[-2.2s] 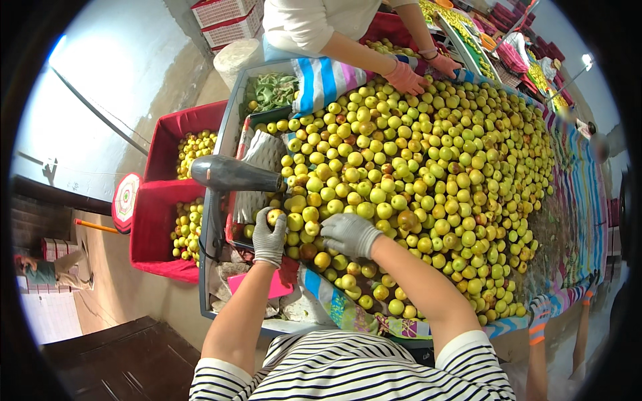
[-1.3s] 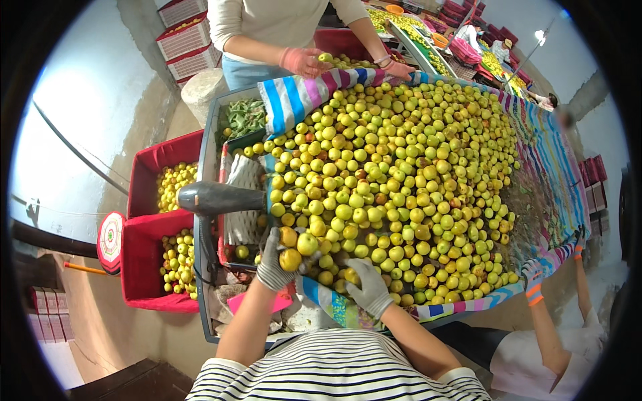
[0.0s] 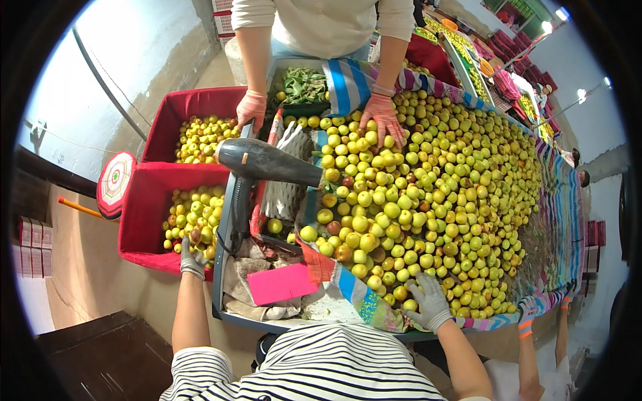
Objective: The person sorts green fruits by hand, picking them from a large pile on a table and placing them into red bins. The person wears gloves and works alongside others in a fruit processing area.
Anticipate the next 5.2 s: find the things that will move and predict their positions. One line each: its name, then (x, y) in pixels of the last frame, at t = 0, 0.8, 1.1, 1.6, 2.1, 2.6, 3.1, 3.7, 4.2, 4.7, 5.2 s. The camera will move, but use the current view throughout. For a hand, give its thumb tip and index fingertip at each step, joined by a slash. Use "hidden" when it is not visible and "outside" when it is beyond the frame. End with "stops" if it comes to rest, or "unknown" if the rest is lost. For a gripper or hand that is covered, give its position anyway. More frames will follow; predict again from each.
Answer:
left hand: (181, 234)/(187, 234) (302, 217)/(293, 206) (296, 213)/(282, 202) (300, 215)/(283, 205) (303, 215)/(289, 204) (296, 211)/(281, 199) (298, 211)/(286, 200) (300, 212)/(287, 200) (301, 211)/(288, 198) stops
right hand: (407, 310)/(411, 282) (355, 281)/(354, 247) (333, 248)/(330, 215) (452, 184)/(461, 167) (409, 181)/(420, 174) (317, 220)/(318, 199) (493, 241)/(501, 235) (423, 217)/(444, 204) (364, 216)/(381, 197) (435, 227)/(435, 219) (422, 240)/(429, 232)

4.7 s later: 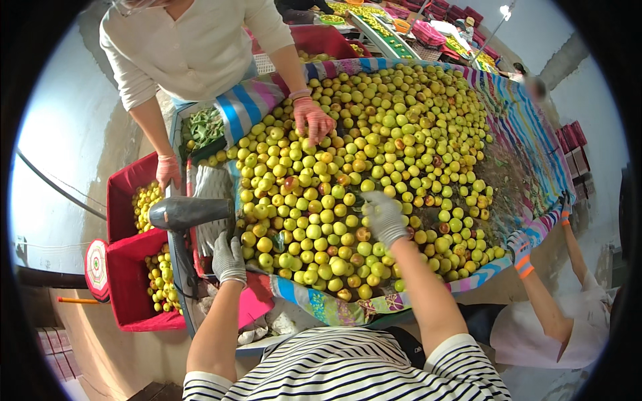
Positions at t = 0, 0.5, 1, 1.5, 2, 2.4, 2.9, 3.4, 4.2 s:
green fruit: hidden (367, 217) (369, 233) (366, 232) (328, 242) (328, 250) (328, 258) hidden hidden
left hand: (234, 239)/(224, 233) (235, 238)/(225, 231) (243, 241)/(239, 230) (329, 266)/(337, 257) (312, 241)/(324, 232) (320, 255)/(331, 255) (337, 259)/(330, 249) (330, 271)/(318, 254) (342, 264)/(329, 246)
right hand: (366, 205)/(364, 197) (360, 223)/(367, 211) (370, 241)/(375, 226) (365, 239)/(371, 228) (323, 254)/(328, 230) (326, 291)/(337, 265) (425, 288)/(427, 278) (417, 266)/(412, 251) (436, 153)/(445, 143)

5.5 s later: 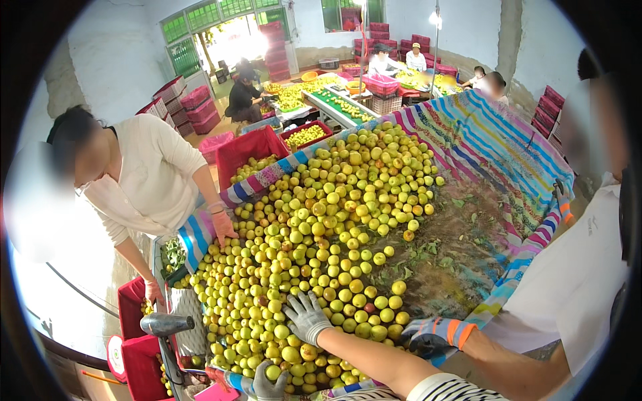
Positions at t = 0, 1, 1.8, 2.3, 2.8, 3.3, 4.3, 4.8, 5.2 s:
green fruit: (273, 373) (286, 361) (236, 352) (236, 350) (234, 350) (232, 349) (259, 357) (264, 356) (251, 363)
yellow-green fruit: hidden hidden hidden hidden (310, 353) (238, 365) (267, 373) (273, 372) (259, 379)
yellow-green fruit: hidden hidden hidden hidden hidden hidden (366, 326) (287, 352) (279, 356)
left hand: (284, 372)/(269, 363) (298, 365)/(281, 353) (244, 352)/(239, 344) (244, 348)/(236, 343) (243, 349)/(233, 343) (220, 343)/(235, 344) (245, 345)/(274, 343) (248, 345)/(282, 340) (234, 349)/(264, 341)
right hand: (289, 326)/(287, 306) (343, 356)/(348, 339) (306, 375)/(300, 348) (284, 375)/(279, 364) (305, 362)/(309, 346) (268, 365)/(268, 353) (364, 327)/(366, 319) (284, 351)/(282, 334) (283, 349)/(277, 338)

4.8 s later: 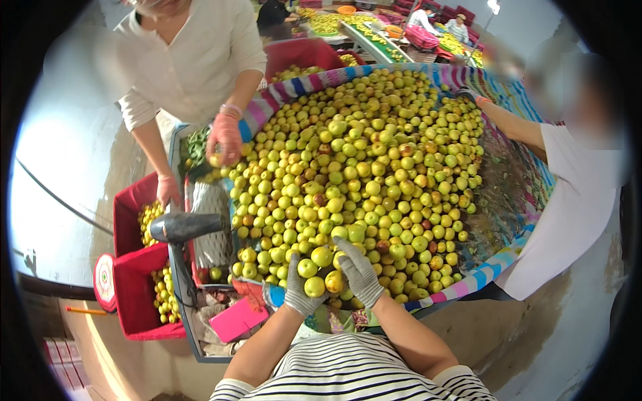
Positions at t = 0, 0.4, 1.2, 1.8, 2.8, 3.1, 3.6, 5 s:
green fruit: (307, 268) (298, 274) (162, 319) hidden hidden hidden hidden hidden
yellow-green fruit: (315, 287) (306, 294) (172, 323) hidden hidden hidden hidden hidden
green fruit: (322, 257) (313, 262) (165, 308) hidden hidden hidden hidden hidden
yellow fruit with brown patches: (336, 282) (328, 288) (176, 312) hidden hidden hidden hidden hidden
yellow-green fruit: (341, 261) (336, 265) (172, 300) hidden hidden hidden hidden hidden
left hand: (291, 254)/(328, 250) (279, 257)/(317, 247) (159, 314)/(159, 296) (147, 275)/(144, 265) (334, 275)/(335, 255) (298, 260)/(304, 246) (279, 247)/(278, 236) (364, 225)/(373, 204)
right hand: (339, 259)/(336, 240) (352, 254)/(338, 242) (350, 308)/(356, 293) (348, 305)/(352, 300) (338, 322)/(334, 316) (414, 253)/(414, 247) (405, 260)/(412, 241) (409, 239)/(416, 235)

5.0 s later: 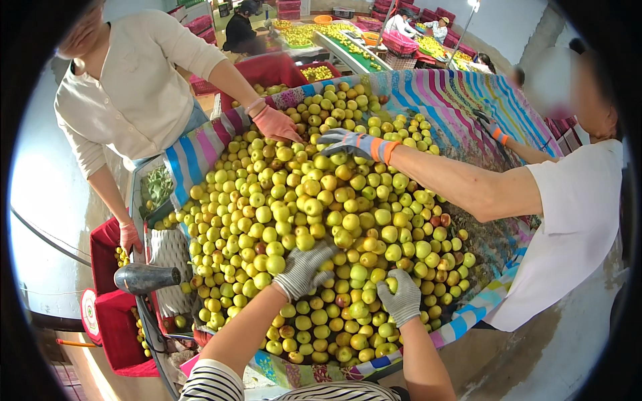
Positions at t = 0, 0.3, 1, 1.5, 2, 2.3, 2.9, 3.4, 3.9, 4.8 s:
yellow-green fruit: (390, 286) (388, 284) (313, 324) (338, 304) (319, 302) (313, 305) (302, 311) (312, 312) (311, 317) (327, 310)
left hand: (327, 271)/(336, 247) (289, 267)/(292, 248) (260, 309)/(251, 280) (269, 294)/(258, 271) (235, 299)/(215, 280) (226, 296)/(208, 280) (239, 319)/(235, 315) (252, 320)/(245, 314) (288, 325)/(270, 310) (215, 264)/(199, 246)
right hand: (379, 284)/(389, 277) (378, 283)/(388, 274) (301, 324)/(304, 318) (324, 301)/(328, 300) (309, 301)/(315, 294) (293, 328)/(293, 318) (299, 314)/(296, 304) (303, 316)/(299, 307) (303, 319)/(300, 309) (317, 312)/(314, 304)

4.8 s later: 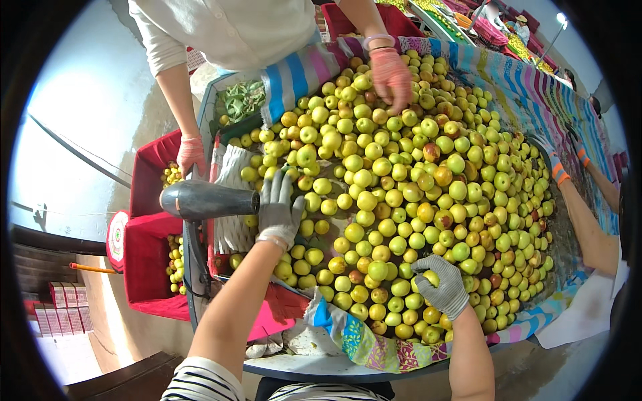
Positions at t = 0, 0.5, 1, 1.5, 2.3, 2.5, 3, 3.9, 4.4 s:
yellow-green fruit: (429, 279) (425, 278) (422, 278) (435, 264) (412, 281) (404, 283) (409, 292) (412, 285) (409, 272)
left hand: (302, 199)/(286, 174) (440, 250)/(442, 211) (345, 192)/(336, 166) (321, 272)/(320, 246) (312, 251)/(315, 231) (349, 232)/(352, 198) (366, 188)/(359, 157) (381, 236)/(372, 197) (291, 245)/(278, 220)
right hand: (418, 278)/(417, 269) (413, 278)/(414, 265) (411, 276)/(412, 267) (421, 262)/(419, 256) (398, 277)/(396, 270) (391, 278)/(390, 271) (396, 292)/(396, 283) (399, 282)/(396, 275) (394, 268)/(392, 260)

